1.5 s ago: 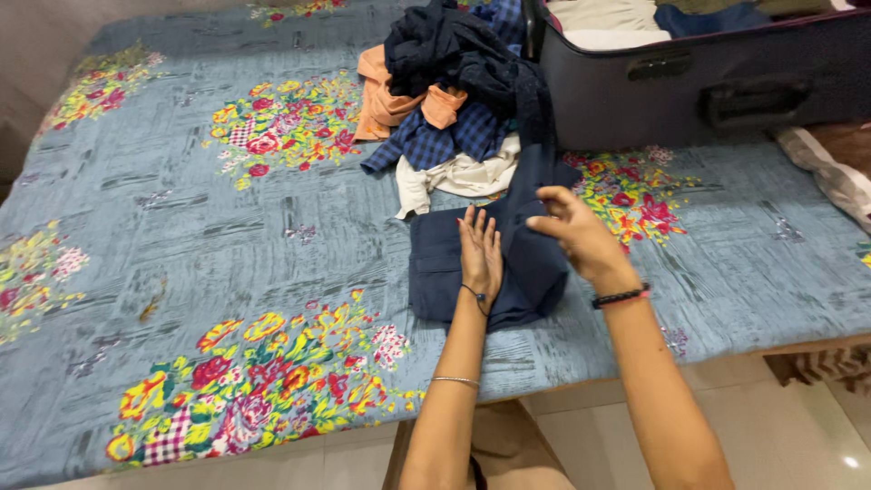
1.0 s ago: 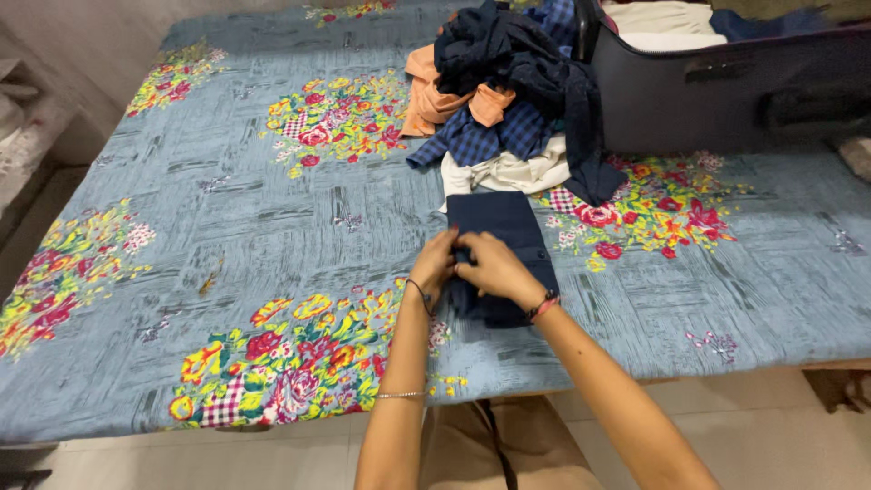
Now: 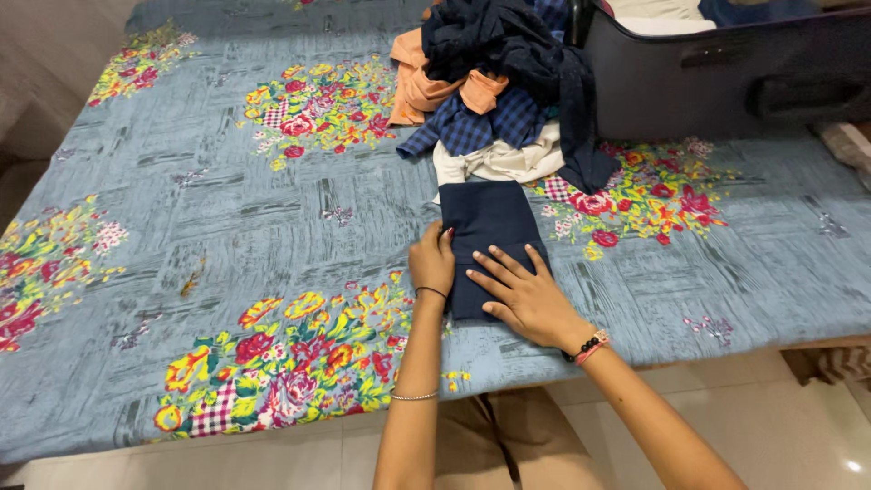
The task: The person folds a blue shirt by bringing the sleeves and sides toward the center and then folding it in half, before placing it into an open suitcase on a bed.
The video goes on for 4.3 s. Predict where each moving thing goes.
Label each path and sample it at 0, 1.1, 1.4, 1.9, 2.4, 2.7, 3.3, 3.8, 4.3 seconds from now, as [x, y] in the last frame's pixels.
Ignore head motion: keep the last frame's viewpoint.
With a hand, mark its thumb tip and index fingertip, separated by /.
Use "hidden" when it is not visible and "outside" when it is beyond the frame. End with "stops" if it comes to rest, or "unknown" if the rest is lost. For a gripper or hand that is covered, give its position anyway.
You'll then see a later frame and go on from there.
navy blue collared shirt: [493, 249] [498, 251] [511, 184] [496, 222] [498, 231] [506, 234] [505, 238] [505, 220] [505, 220]
left hand: [447, 232]/[443, 222] [446, 247]/[433, 229] [451, 244]/[428, 223] [441, 231]/[433, 231] [434, 234]/[429, 248] [435, 243]/[428, 248] [448, 211]/[430, 210] [438, 204]/[424, 185] [480, 231]/[480, 194]
right hand: [486, 309]/[470, 272] [519, 242]/[516, 240] [528, 182]/[516, 141] [518, 246]/[485, 228] [562, 260]/[553, 223] [576, 256]/[567, 218] [551, 208]/[558, 213] [563, 196]/[566, 180] [536, 212]/[537, 195]

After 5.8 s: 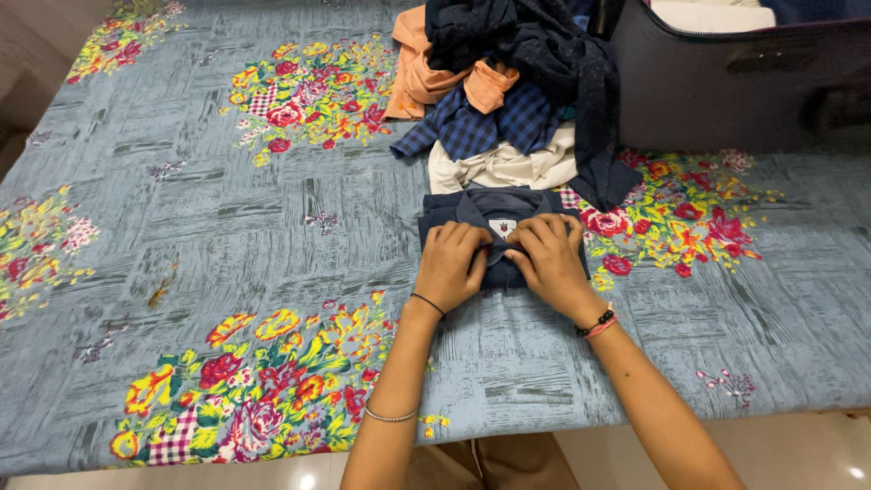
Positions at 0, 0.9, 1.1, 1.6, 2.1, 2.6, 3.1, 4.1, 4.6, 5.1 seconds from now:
left hand: [482, 253]/[484, 242] [495, 258]/[501, 244] [504, 265]/[510, 250] [501, 264]/[505, 248] [497, 259]/[503, 247] [529, 206]/[516, 204] [541, 205]/[524, 200] [491, 194]/[481, 184] [533, 208]/[533, 205] [551, 209]/[524, 156]
right hand: [507, 255]/[513, 242] [572, 214]/[559, 201] [556, 212]/[536, 202] [543, 211]/[539, 201] [588, 212]/[586, 206] [578, 206]/[577, 208] [568, 212]/[575, 210] [572, 211]/[576, 213] [576, 213]/[579, 203] [584, 207]/[579, 200]

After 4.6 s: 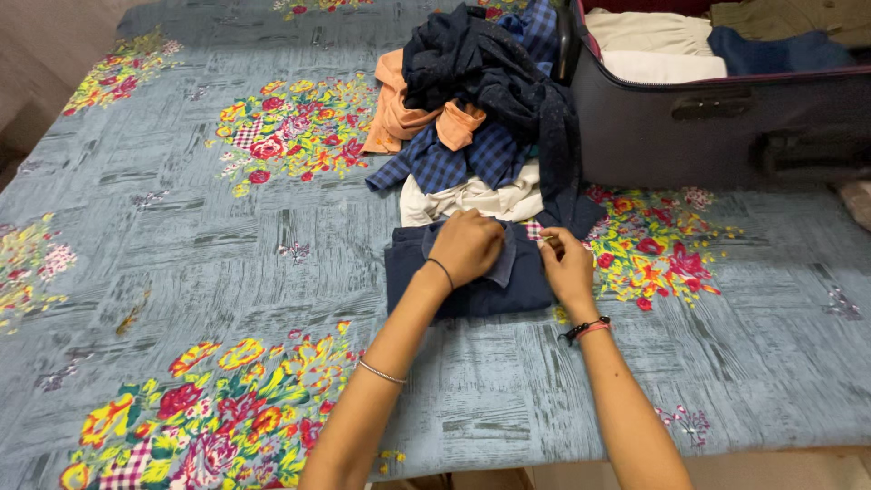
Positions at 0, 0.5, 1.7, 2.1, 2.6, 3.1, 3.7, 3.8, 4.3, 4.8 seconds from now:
navy blue collared shirt: [470, 272] [464, 273] [465, 273] [466, 277] [465, 274] [463, 295] [465, 298] stops
left hand: [495, 240]/[496, 236] [515, 240]/[489, 188] [421, 289]/[414, 265] [422, 295]/[398, 259] [413, 311]/[425, 277] [410, 332]/[421, 298] [431, 319]/[419, 284] [431, 321]/[417, 284] [425, 316]/[409, 279] [425, 315]/[405, 280]
right hand: [540, 244]/[543, 234] [546, 239]/[541, 232] [515, 277]/[530, 248] [514, 304]/[530, 261] [532, 312]/[521, 280] [538, 339]/[520, 312] [469, 285]/[464, 280] [453, 280]/[452, 272] [433, 257]/[444, 253] [452, 263]/[455, 251]

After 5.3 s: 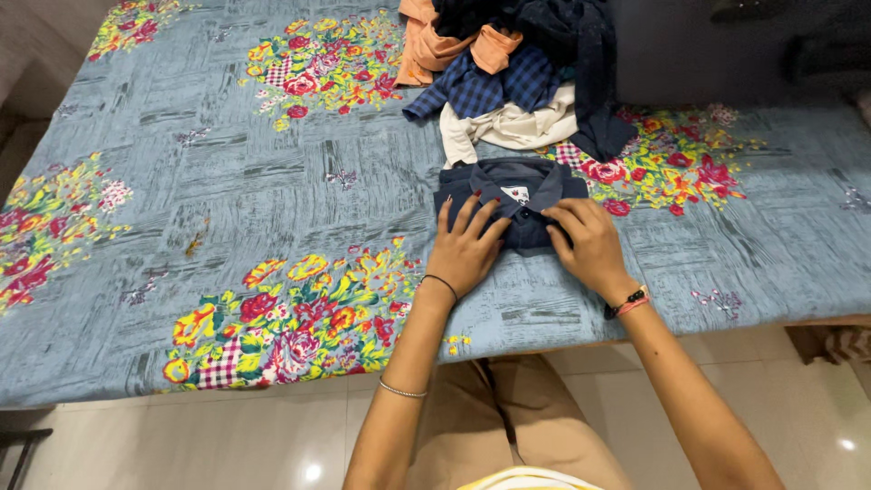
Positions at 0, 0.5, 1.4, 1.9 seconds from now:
left hand: [497, 243]/[503, 218] [489, 240]/[482, 225] [451, 225]/[431, 218] [456, 226]/[440, 225]
right hand: [551, 229]/[549, 215] [578, 218]/[585, 201] [582, 202]/[591, 188] [567, 201]/[583, 216]

